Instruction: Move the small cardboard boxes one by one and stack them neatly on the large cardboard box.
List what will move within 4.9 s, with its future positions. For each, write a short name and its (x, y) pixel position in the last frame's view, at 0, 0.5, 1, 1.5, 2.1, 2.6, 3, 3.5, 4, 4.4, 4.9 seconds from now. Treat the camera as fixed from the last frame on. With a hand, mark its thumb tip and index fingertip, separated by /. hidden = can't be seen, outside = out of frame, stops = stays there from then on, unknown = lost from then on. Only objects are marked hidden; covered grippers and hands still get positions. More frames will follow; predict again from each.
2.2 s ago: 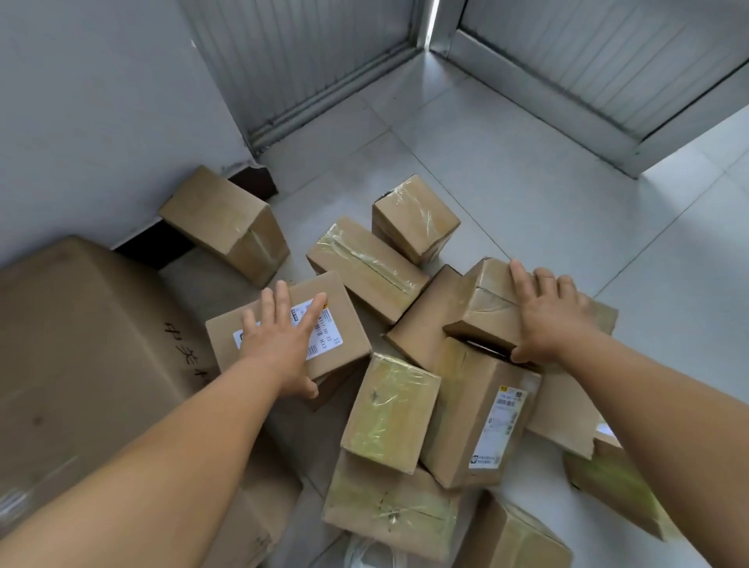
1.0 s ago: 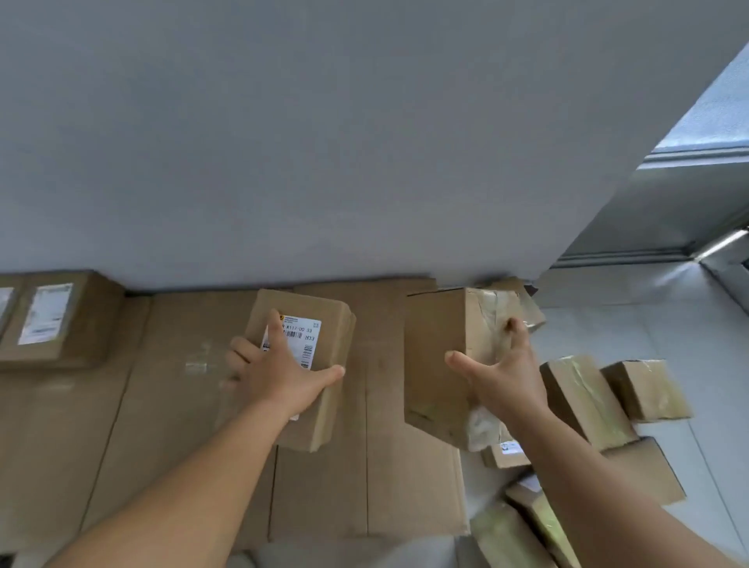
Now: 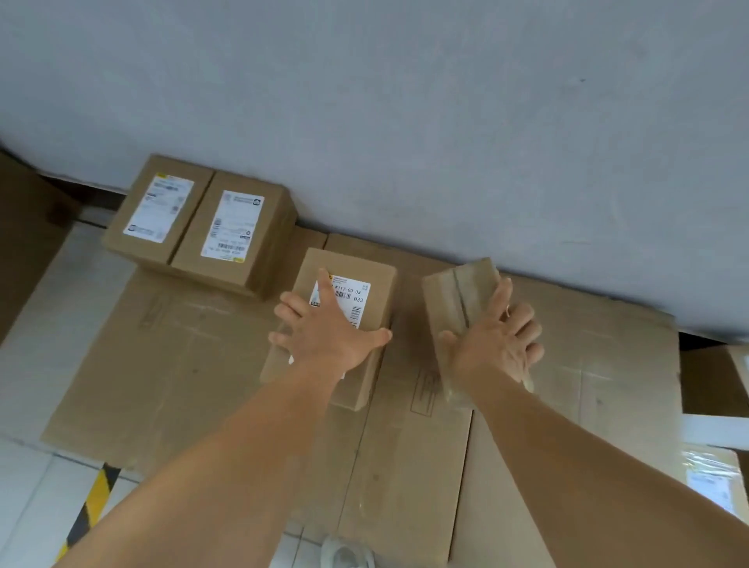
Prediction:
small cardboard box with white label: (334, 326) (331, 312) (301, 252) (292, 244) stops
small labelled cardboard box with clear tape: (470, 328) (434, 335) (383, 280) (373, 264) (362, 266) stops
small labelled cardboard box with taped end: (714, 483) (714, 483) (714, 483) (714, 483) (714, 483) (714, 483) (714, 483) (724, 507) (730, 466) (722, 462) (722, 463)
left hand: (389, 331)/(318, 265) (367, 324)/(305, 273) (321, 320)/(310, 276) (322, 310)/(320, 270) (499, 373)/(491, 319) outside outside outside/(693, 474) outside/(713, 436) (746, 502)/(697, 428) (737, 504)/(687, 429)
right hand: (438, 330)/(512, 279) (419, 350)/(480, 335) (386, 328)/(408, 303) (378, 311)/(387, 296) (553, 402)/(590, 360) outside outside outside outside outside (746, 519)/outside

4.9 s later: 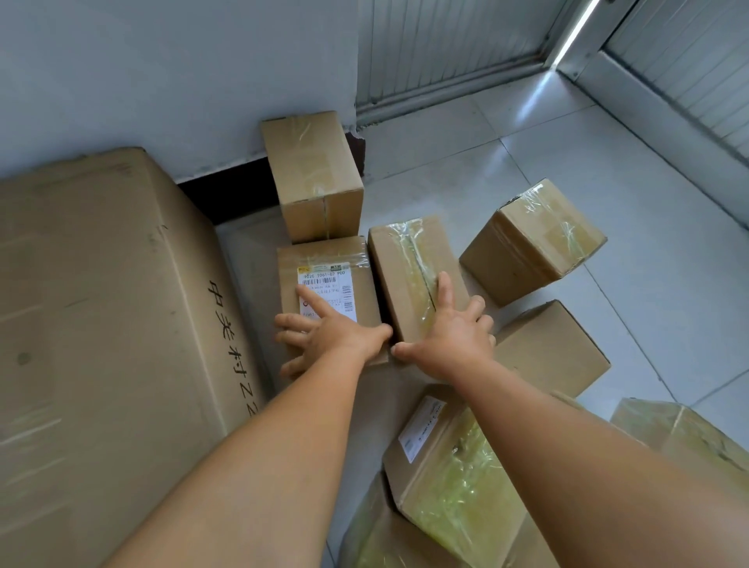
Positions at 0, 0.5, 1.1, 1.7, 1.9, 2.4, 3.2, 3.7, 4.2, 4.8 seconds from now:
small labelled cardboard box with taped end: (330, 299) (314, 255) outside outside outside outside outside outside stops
small taped cardboard box with black mark on label: (418, 281) (458, 227) (222, 175) outside outside outside outside outside stops
small cardboard box covered in yellow tape: (456, 474) (456, 474) (456, 474) (456, 474) (456, 474) (456, 474) (456, 474) (456, 474) (456, 474) (475, 453)
small labelled cardboard box with yellow tape: (584, 526) (584, 526) (584, 526) (584, 526) (584, 526) (584, 526) (584, 526) (584, 526) (584, 526) (592, 540)
left hand: (389, 329)/(297, 282) (417, 306)/(270, 230) outside outside outside outside outside outside (514, 557)/(398, 388) (533, 524)/(486, 384)
right hand: (392, 344)/(448, 269) (421, 311)/(521, 195) outside outside outside outside outside outside (578, 452)/(600, 406) (597, 510)/(542, 414)

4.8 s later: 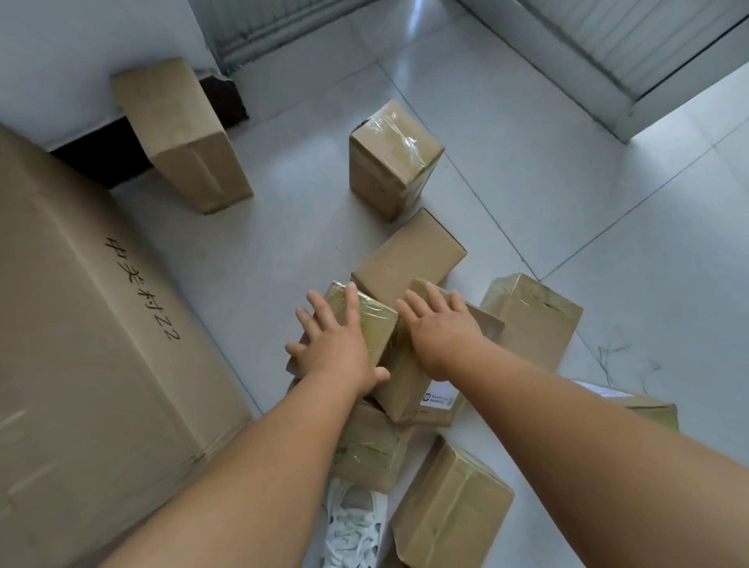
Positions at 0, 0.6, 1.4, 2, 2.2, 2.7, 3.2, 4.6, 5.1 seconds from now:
small cardboard box covered in yellow tape: (349, 330) (298, 308) (297, 320) (297, 241) (235, 184) outside outside outside outside
small labelled cardboard box with yellow tape: (431, 369) (421, 364) (420, 388) (449, 255) (403, 166) (68, 127) outside outside outside
left hand: (388, 367)/(345, 277) (317, 348)/(304, 251) (331, 363)/(308, 268) (317, 295)/(220, 137) (233, 236)/outside outside outside outside (291, 472)/(298, 363)
right hand: (433, 349)/(398, 294) (434, 341)/(387, 296) (467, 402)/(424, 327) (453, 283)/(520, 225) (394, 164)/(483, 145) outside/(131, 95) outside (58, 251)/(127, 189) (387, 415)/(421, 375)

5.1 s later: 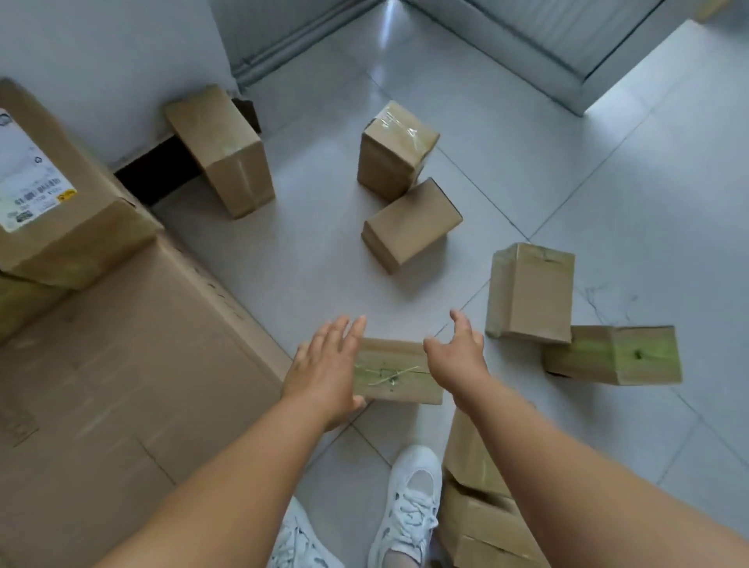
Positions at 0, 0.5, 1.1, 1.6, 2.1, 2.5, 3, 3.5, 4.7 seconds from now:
small yellow-taped cardboard box with scribbled label: (392, 371) (383, 362) (430, 283) (426, 287) (406, 244) (76, 6) hidden hidden hidden
small cardboard box with taped ends: (531, 293) (531, 293) (535, 291) (514, 310) (605, 247) hidden hidden hidden hidden
left hand: (368, 390)/(360, 305) (395, 394)/(423, 329) (461, 316)/(444, 250) (448, 322)/(423, 252) (467, 272)/(363, 170) unknown
right hand: (433, 336)/(452, 306) (481, 337)/(513, 317) (493, 309)/(555, 285) (473, 326)/(535, 308) (524, 293)/(618, 244) (522, 0)/outside unknown

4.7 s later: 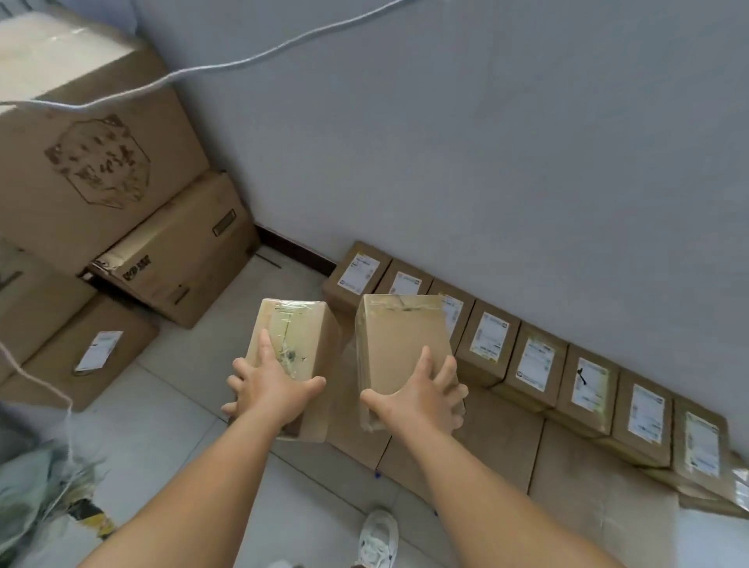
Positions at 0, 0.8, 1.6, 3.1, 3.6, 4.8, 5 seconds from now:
small yellow-taped cardboard box with scribbled label: (293, 365) (298, 329) (337, 346) (319, 330) (323, 322) (364, 368) hidden
small cardboard box with taped ends: (405, 355) (353, 350) (397, 365) (370, 353) (370, 353) (364, 357) (364, 357)
left hand: (324, 375)/(255, 326) (315, 352)/(289, 312) (352, 373)/(353, 337) (318, 358)/(291, 324) (321, 349)/(299, 315) (482, 528)/(487, 480) outside
right hand: (367, 389)/(431, 346) (343, 361)/(374, 359) (371, 378)/(399, 360) (367, 381)/(383, 378) (370, 384)/(391, 377) (515, 558)/outside outside

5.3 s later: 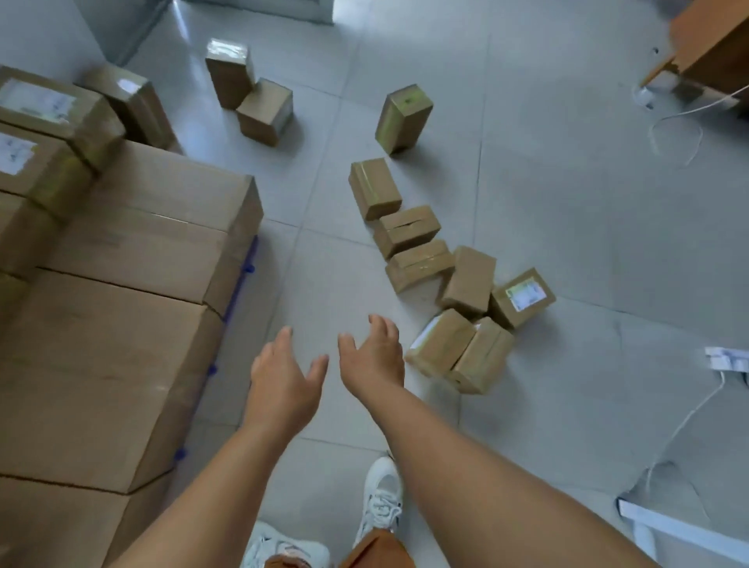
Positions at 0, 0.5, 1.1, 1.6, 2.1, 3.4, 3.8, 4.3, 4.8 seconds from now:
small cardboard box with taped seam: (440, 343) (440, 343) (440, 343) (444, 335) (427, 325) (355, 309) (163, 456) outside outside
small cardboard box with taped seam and side label: (482, 356) (482, 356) (482, 356) (478, 354) (464, 329) (437, 281) (292, 358) (35, 543) (0, 500)
left hand: (322, 351)/(283, 323) (467, 337)/(445, 303) (473, 339)/(453, 302) (477, 343)/(461, 321) (453, 360)/(431, 310) (427, 341)/(357, 307) (265, 497)/(90, 535) outside outside
right hand: (348, 330)/(373, 311) (500, 333)/(514, 325) (508, 341)/(524, 338) (502, 345)/(509, 338) (451, 339)/(483, 313) (459, 317)/(479, 249) (299, 442)/(321, 325) outside outside

